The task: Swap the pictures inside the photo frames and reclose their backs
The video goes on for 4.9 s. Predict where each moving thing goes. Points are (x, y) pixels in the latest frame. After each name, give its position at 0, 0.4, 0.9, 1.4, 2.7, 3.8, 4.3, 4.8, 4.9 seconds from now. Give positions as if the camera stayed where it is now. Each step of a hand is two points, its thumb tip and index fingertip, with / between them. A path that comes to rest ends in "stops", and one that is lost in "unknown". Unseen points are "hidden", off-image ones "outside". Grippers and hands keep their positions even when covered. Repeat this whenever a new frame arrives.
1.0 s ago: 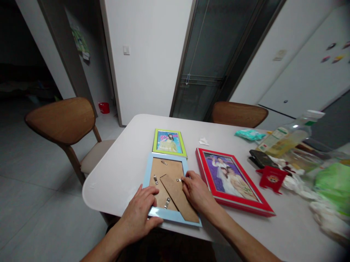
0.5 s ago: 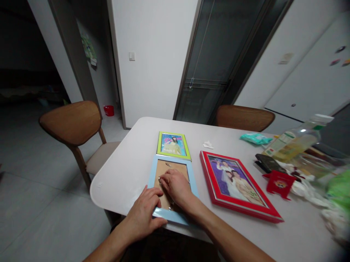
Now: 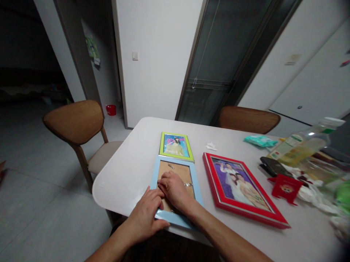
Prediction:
light blue photo frame: (177, 191) (177, 192) (177, 193) (199, 176) (242, 181) stops
lime green photo frame: (176, 146) (176, 146) (176, 146) (176, 146) (183, 143) (170, 195) (160, 175) (170, 186) (170, 187)
brown backing board with stand: hidden hidden hidden hidden hidden hidden (168, 177) (172, 184) (172, 185)
photo of a woman in a yellow dress: (176, 146) (176, 146) (176, 146) (176, 146) (179, 142) (168, 191) hidden hidden hidden
left hand: (166, 227)/(164, 212) (165, 226)/(164, 214) (170, 229)/(168, 214) (198, 213)/(189, 205) (192, 169)/(187, 160) unknown
right hand: (159, 183)/(161, 191) (170, 165)/(170, 167) (172, 161)/(173, 162) (199, 182)/(188, 177) (217, 182)/(213, 172) (203, 189)/(198, 176) (167, 199)/(170, 175) (180, 200)/(169, 191) (181, 200)/(170, 193)

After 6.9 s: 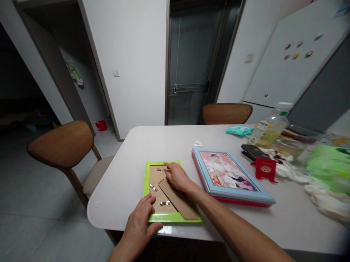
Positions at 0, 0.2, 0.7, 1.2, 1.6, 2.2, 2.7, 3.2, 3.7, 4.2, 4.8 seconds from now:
lime green photo frame: (168, 191) (168, 191) (168, 190) (168, 193) (169, 191) (169, 192) (167, 194) (169, 205) (163, 208) (160, 213) (162, 211)
brown backing board with stand: (168, 189) (168, 189) (167, 189) (164, 184) (137, 187) (125, 190) (125, 190) (119, 196) stops
cream paper insert with small picture: hidden hidden hidden hidden (170, 188) (166, 187) (166, 189) (169, 196) (162, 191) (158, 191) (151, 172)
left hand: (158, 222)/(156, 216) (158, 222)/(156, 214) (158, 223)/(157, 214) (154, 205)/(150, 188) (129, 193)/(128, 188) (114, 191)/(112, 186) (126, 196)/(123, 183) (173, 246)/(170, 210) (177, 215)/(171, 191) (184, 222)/(173, 192) (145, 192)/(151, 178)
right hand: (169, 171)/(165, 166) (181, 182)/(177, 180) (172, 188)/(170, 181) (169, 191)/(166, 183) (175, 183)/(174, 172) (180, 183)/(181, 172) (185, 189)/(178, 183) (188, 195)/(188, 182) (181, 189)/(180, 172) (180, 192)/(181, 172) (180, 190)/(185, 175)

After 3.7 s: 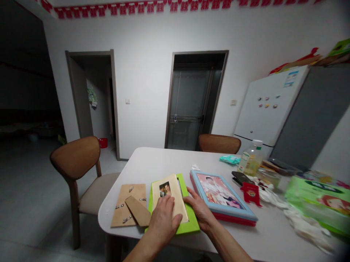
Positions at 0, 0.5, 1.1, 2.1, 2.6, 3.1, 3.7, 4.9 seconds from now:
lime green photo frame: (172, 204) (170, 206) (171, 208) (163, 214) (163, 214) (163, 214) (163, 214) (165, 209)
photo of a woman in a yellow dress: hidden hidden hidden (170, 200) (172, 210) (177, 203) (170, 202) (168, 205)
cream paper insert with small picture: (168, 199) (165, 199) (161, 181) hidden hidden hidden hidden hidden
left hand: (180, 218)/(175, 199) (186, 224)/(176, 201) (156, 197)/(161, 187) (157, 204)/(157, 194) (163, 206)/(170, 211) (160, 209)/(157, 198) (162, 228)/(161, 212) (148, 243)/(146, 211)
right hand: (183, 198)/(182, 186) (182, 201)/(183, 187) (182, 202)/(185, 192) (179, 191)/(177, 190) (178, 198)/(175, 195) (181, 195)/(179, 194) (174, 194)/(170, 193) (158, 203)/(158, 195)

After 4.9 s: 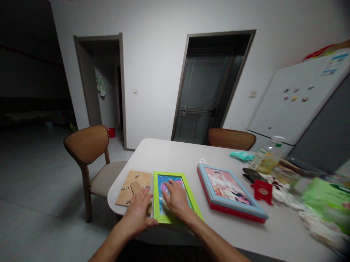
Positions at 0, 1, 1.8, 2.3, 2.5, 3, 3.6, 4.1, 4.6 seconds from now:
photo of a woman in a yellow dress: (173, 194) (178, 191) (162, 182) (154, 180) (154, 180) (153, 181) hidden hidden hidden
cream paper insert with small picture: hidden hidden (173, 196) (174, 193) (174, 187) (169, 187) (169, 186) (175, 190) (171, 190)
left hand: (154, 225)/(152, 197) (192, 219)/(180, 188) (155, 183)/(156, 176) (143, 181)/(144, 178) (144, 184)/(144, 178) (157, 192)/(156, 184) (154, 189)/(153, 181) (159, 200)/(155, 187) (164, 211)/(162, 195)
right hand: (164, 191)/(164, 184) (190, 188)/(186, 187) (181, 189)/(188, 177) (180, 184)/(180, 189) (176, 176)/(174, 180) (158, 185)/(155, 186) (179, 185)/(176, 175) (183, 190)/(176, 179) (179, 187)/(178, 186)

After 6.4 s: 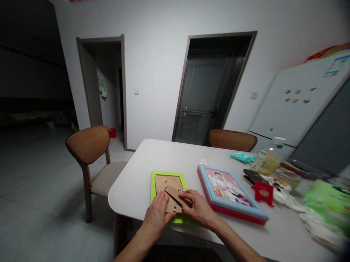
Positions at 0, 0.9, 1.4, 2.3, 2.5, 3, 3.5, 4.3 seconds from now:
left hand: (171, 213)/(170, 196) (167, 210)/(168, 209) (166, 222)/(164, 213) (165, 223)/(163, 213) (165, 223)/(163, 213) (165, 223)/(163, 212) (165, 224)/(163, 213) (163, 227)/(164, 211)
right hand: (185, 207)/(177, 197) (178, 207)/(175, 201) (171, 218)/(166, 213) unknown

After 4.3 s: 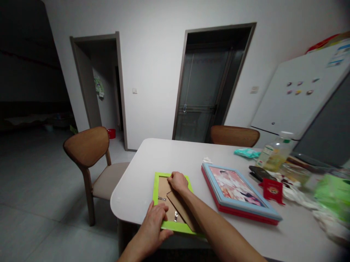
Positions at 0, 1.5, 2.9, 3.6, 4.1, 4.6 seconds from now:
light blue photo frame: (237, 187) (237, 187) (175, 176) hidden hidden hidden
lime green photo frame: (175, 202) (220, 173) (179, 162) (188, 166) stops
red photo frame: (238, 203) (238, 203) (181, 180) (196, 189) stops
photo of a woman in a yellow dress: hidden (221, 171) (179, 161) (191, 164) stops
left hand: (170, 233)/(171, 215) (209, 181)/(193, 169) (163, 181)/(164, 167) (202, 165)/(181, 139) (169, 140)/(180, 161) (167, 157)/(172, 172)
right hand: (170, 178)/(171, 179) (239, 179)/(231, 172) (195, 161)/(194, 159) (196, 164)/(201, 138) (197, 142)/(195, 161) (181, 162)/(183, 169)

